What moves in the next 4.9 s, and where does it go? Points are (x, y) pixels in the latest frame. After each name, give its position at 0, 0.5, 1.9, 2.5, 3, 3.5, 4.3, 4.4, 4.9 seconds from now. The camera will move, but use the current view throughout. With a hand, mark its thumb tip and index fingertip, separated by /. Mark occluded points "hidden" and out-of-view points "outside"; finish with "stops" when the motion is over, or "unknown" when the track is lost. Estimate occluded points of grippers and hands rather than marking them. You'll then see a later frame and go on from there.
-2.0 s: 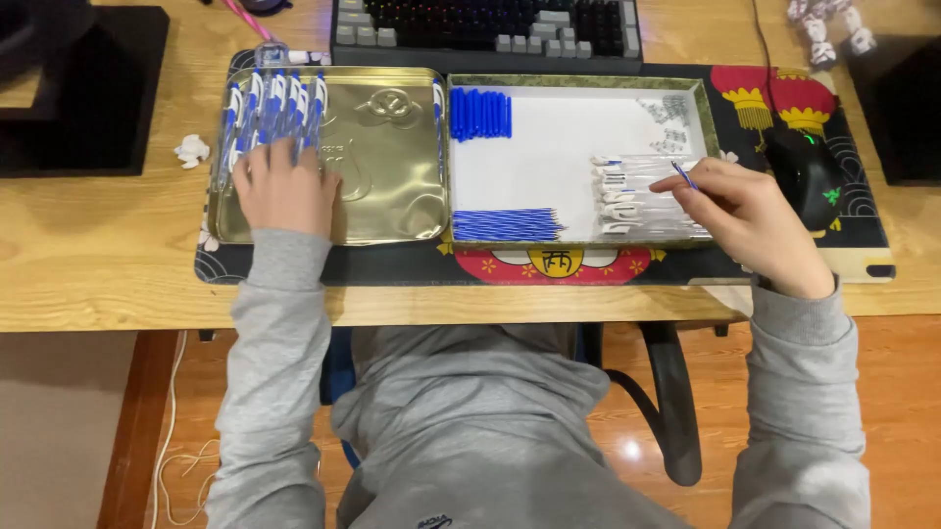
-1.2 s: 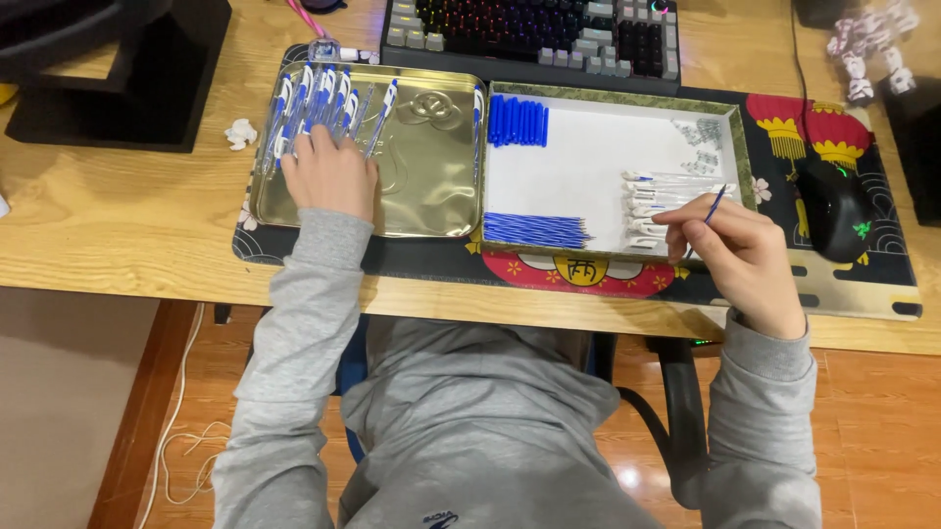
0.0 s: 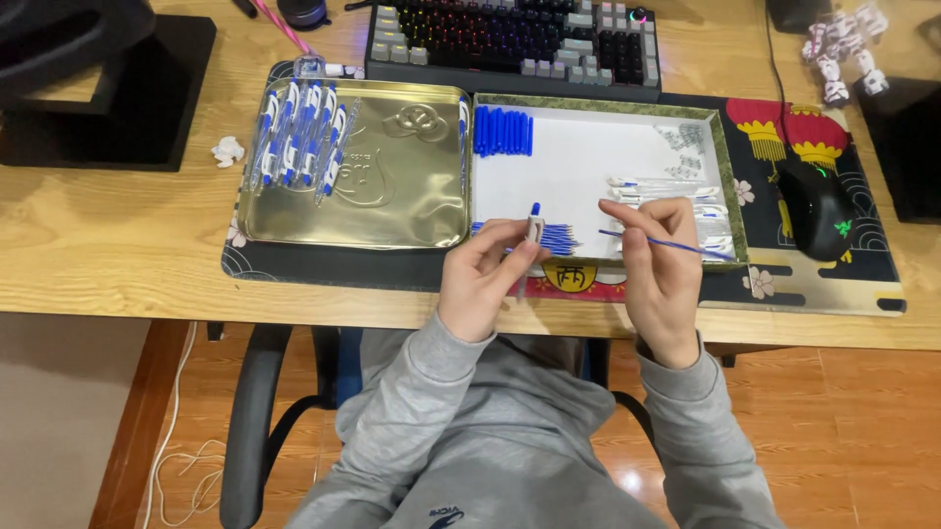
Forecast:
blue ink refill: (665, 242) (616, 283) (607, 300) (635, 244) (659, 196) (650, 127) (491, 104) (499, 100) (580, 143)
clear pen with white clip: (529, 250) (525, 235) (536, 251) (579, 273) (550, 280) (541, 296) (553, 303) (553, 304) (566, 198)
blue pen plunger: hidden hidden hidden (597, 249) (573, 222) (557, 167) (519, 136) stops
left hand: (534, 245)/(535, 226) (535, 249)/(525, 230) (550, 261)/(541, 247) (583, 282)/(576, 258) (561, 275)/(562, 257) (545, 272)/(555, 258) (557, 287)/(566, 276) (558, 288)/(568, 275) (565, 200)/(562, 159)
right hand: (635, 224)/(606, 200) (570, 263)/(561, 251) (570, 265)/(565, 262) (596, 253)/(590, 243) (581, 199)/(575, 200) (579, 140)/(569, 134) (486, 129)/(483, 120) (492, 126)/(488, 114) (552, 165)/(548, 196)

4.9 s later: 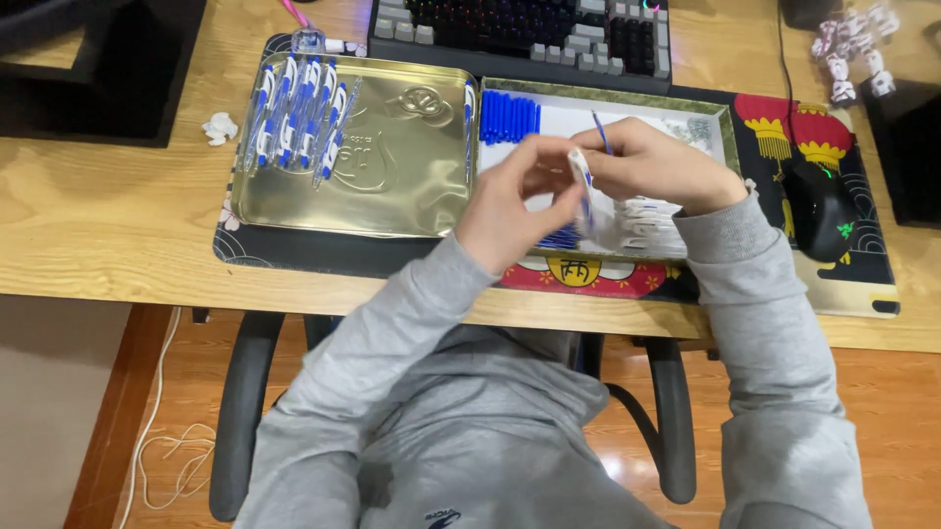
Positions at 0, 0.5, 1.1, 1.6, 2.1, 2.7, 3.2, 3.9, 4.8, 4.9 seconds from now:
blue ink refill: (601, 134) (679, 103) (665, 52) (643, 57) (689, 38) (706, 99) (702, 110) (696, 169) (703, 158) (705, 156)
clear pen with white clip: (584, 191) (611, 137) (618, 112) (667, 130) (698, 43) (739, 114) (720, 127) (684, 184) (676, 179) (676, 179)
blue ink refill: hidden hidden (563, 145) (558, 137) (562, 174) (537, 213) (541, 213) (541, 213) hidden hidden
left hand: (583, 192)/(583, 150) (553, 146)/(555, 147) (544, 162)/(543, 160) (536, 157)/(535, 160) (534, 180)/(527, 185) (527, 210)/(495, 214) (540, 197)/(497, 211) (538, 190)/(516, 200) (364, 159)/(352, 148) (362, 159)/(346, 149)
right hand: (570, 156)/(564, 188) (636, 144)/(629, 145) (611, 106)/(615, 110) (614, 79)/(621, 106) (671, 70)/(672, 79) (706, 136)/(734, 143) (687, 125)/(716, 154) (693, 209)/(692, 204) (702, 178)/(688, 185) (704, 173)/(688, 181)

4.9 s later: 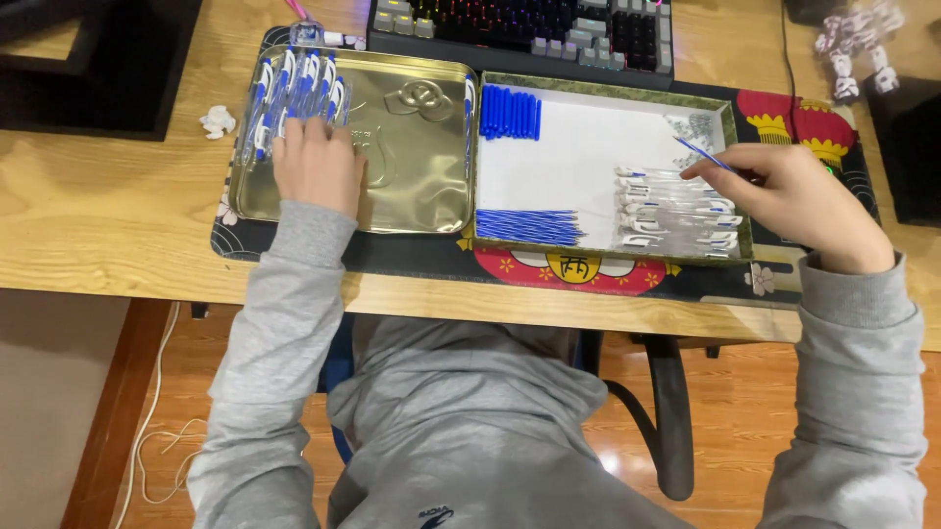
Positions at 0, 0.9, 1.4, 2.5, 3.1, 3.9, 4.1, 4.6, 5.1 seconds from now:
blue ink refill: (706, 154) (667, 277) (649, 268) (632, 226) (675, 109) (506, 108) (508, 105) (613, 107) (706, 84)
clear pen with white clip: (340, 119) (562, 213) (546, 220) (586, 238) (567, 294) (566, 302) (567, 299) (581, 226) (594, 132)
blue pen plunger: hidden hidden hidden (591, 226) (610, 116) (530, 124) (532, 123) (533, 119) hidden
left hand: (359, 155)/(343, 145) (531, 224)/(545, 197) (563, 230)/(559, 203) (578, 258)/(574, 233) (577, 287)/(580, 288) (580, 301)/(582, 291) (581, 301)/(584, 293) (583, 226)/(586, 189) (556, 150)/(549, 146)
right hand: (705, 171)/(688, 179) (592, 243)/(582, 237) (587, 235)/(582, 229) (598, 230)/(582, 216) (623, 108)/(609, 110) (511, 116)/(509, 110) (508, 127)/(508, 111) (578, 120)/(576, 145) (643, 123)/(629, 123)

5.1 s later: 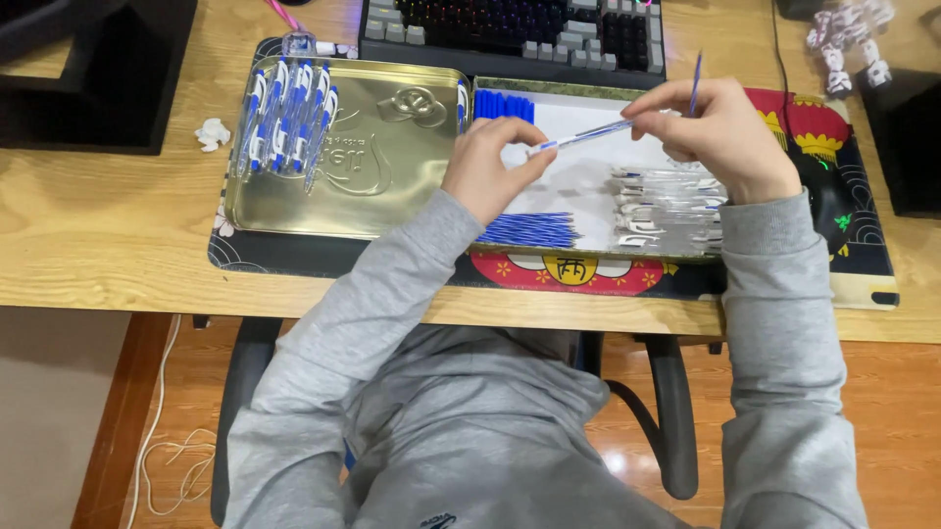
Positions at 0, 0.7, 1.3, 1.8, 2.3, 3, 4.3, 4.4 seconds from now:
blue ink refill: (695, 85) (767, 32) (660, 80) (678, 95) (717, 86) (760, 188) (720, 191) (701, 200)
clear pen with white clip: (585, 135) (652, 62) (654, 65) (686, 93) (720, 78) (679, 183) (671, 178) (671, 178)
blue ink refill: hidden (557, 148) (560, 171) (539, 207) (539, 207) (528, 206) stops
left hand: (549, 154)/(542, 150) (544, 172)/(545, 168) (533, 188)/(537, 181) (514, 210)/(517, 212) (516, 205)/(516, 207) (533, 175)/(523, 191) (380, 154)/(357, 131) (374, 164)/(344, 138)
right hand: (634, 124)/(620, 124) (686, 21)/(683, 30) (632, 93)/(634, 100) (692, 110)/(705, 118) (724, 98)/(754, 113) (735, 190)/(712, 175) (695, 198)/(661, 192) (672, 196)/(633, 185)

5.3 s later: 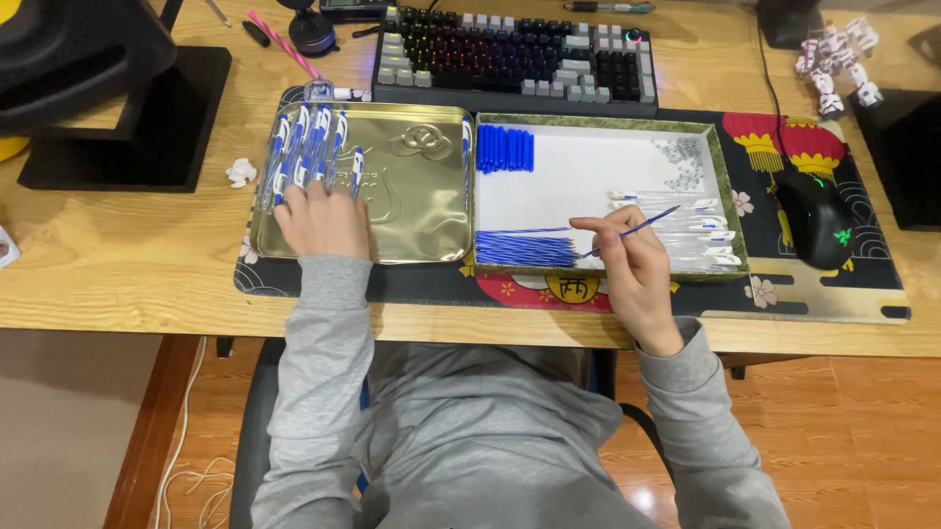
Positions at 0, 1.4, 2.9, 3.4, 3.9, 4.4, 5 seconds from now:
blue ink refill: (632, 229) (621, 292) (715, 230) (531, 123) (504, 130) (577, 144) (612, 307)
clear pen with white clip: (354, 182) (554, 249) (604, 285) (570, 307) (564, 305) (583, 304) (545, 289)
blue pen plunger: hidden (547, 205) (637, 250) (523, 156) stops
left hand: (362, 205)/(342, 201) (549, 250)/(551, 229) (588, 300)/(591, 285) (574, 304)/(581, 290) (574, 304)/(583, 292) (584, 313)/(588, 269) (533, 283)/(527, 259)
right hand: (607, 226)/(572, 221) (580, 258)/(567, 244) (658, 235)/(647, 228) (523, 151)/(514, 151) (504, 154)/(498, 156) (575, 163)/(551, 158) (572, 316)/(557, 289)

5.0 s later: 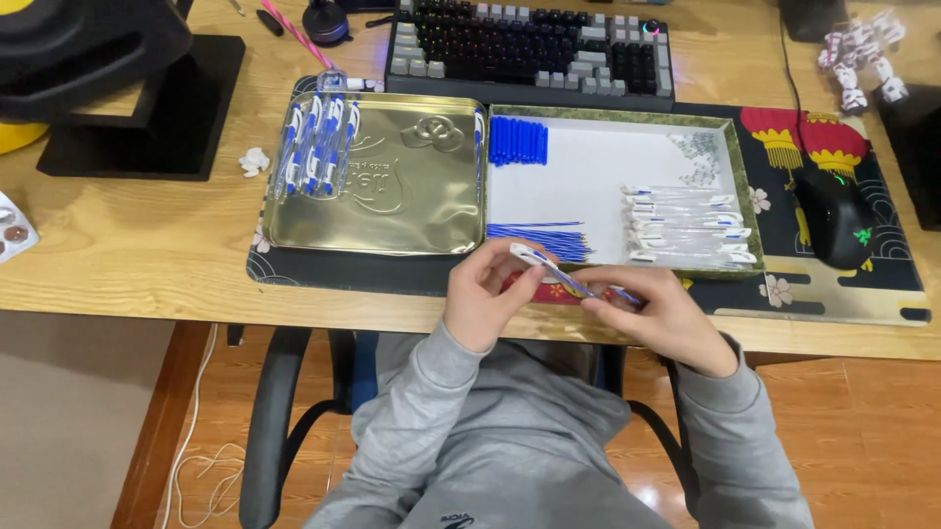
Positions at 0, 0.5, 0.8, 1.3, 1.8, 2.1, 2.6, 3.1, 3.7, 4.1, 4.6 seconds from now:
blue ink refill: (625, 295) (657, 245) (712, 213) (632, 247) (778, 143) (718, 125) (722, 125) (706, 161) (701, 188) (718, 165) (679, 207)
clear pen with white clip: (559, 275) (583, 255) (657, 199) (635, 209) (764, 115) (726, 127) (733, 123) (698, 174) (683, 194) (670, 189) (670, 189)
blue ink refill: hidden hidden (566, 263) (560, 252) (576, 238) (546, 230) (546, 230) hidden hidden hidden hidden
left hand: (546, 270)/(541, 246) (557, 280)/(561, 256) (555, 278)/(566, 262) (547, 273)/(565, 258) (556, 244)/(548, 237) (535, 227)/(523, 224) (519, 238)/(521, 242) (544, 237)/(511, 248) (548, 242)/(520, 244) (516, 214)/(517, 191) (381, 190)/(362, 176)
right hand: (584, 304)/(569, 277) (587, 255)/(589, 236) (643, 208)/(641, 199) (582, 233)/(572, 217) (707, 147)/(704, 145) (722, 144)/(742, 165) (702, 150)/(718, 159) (691, 180)/(694, 177) (697, 223)/(698, 216) (701, 180)/(703, 194) (660, 211)/(632, 214)

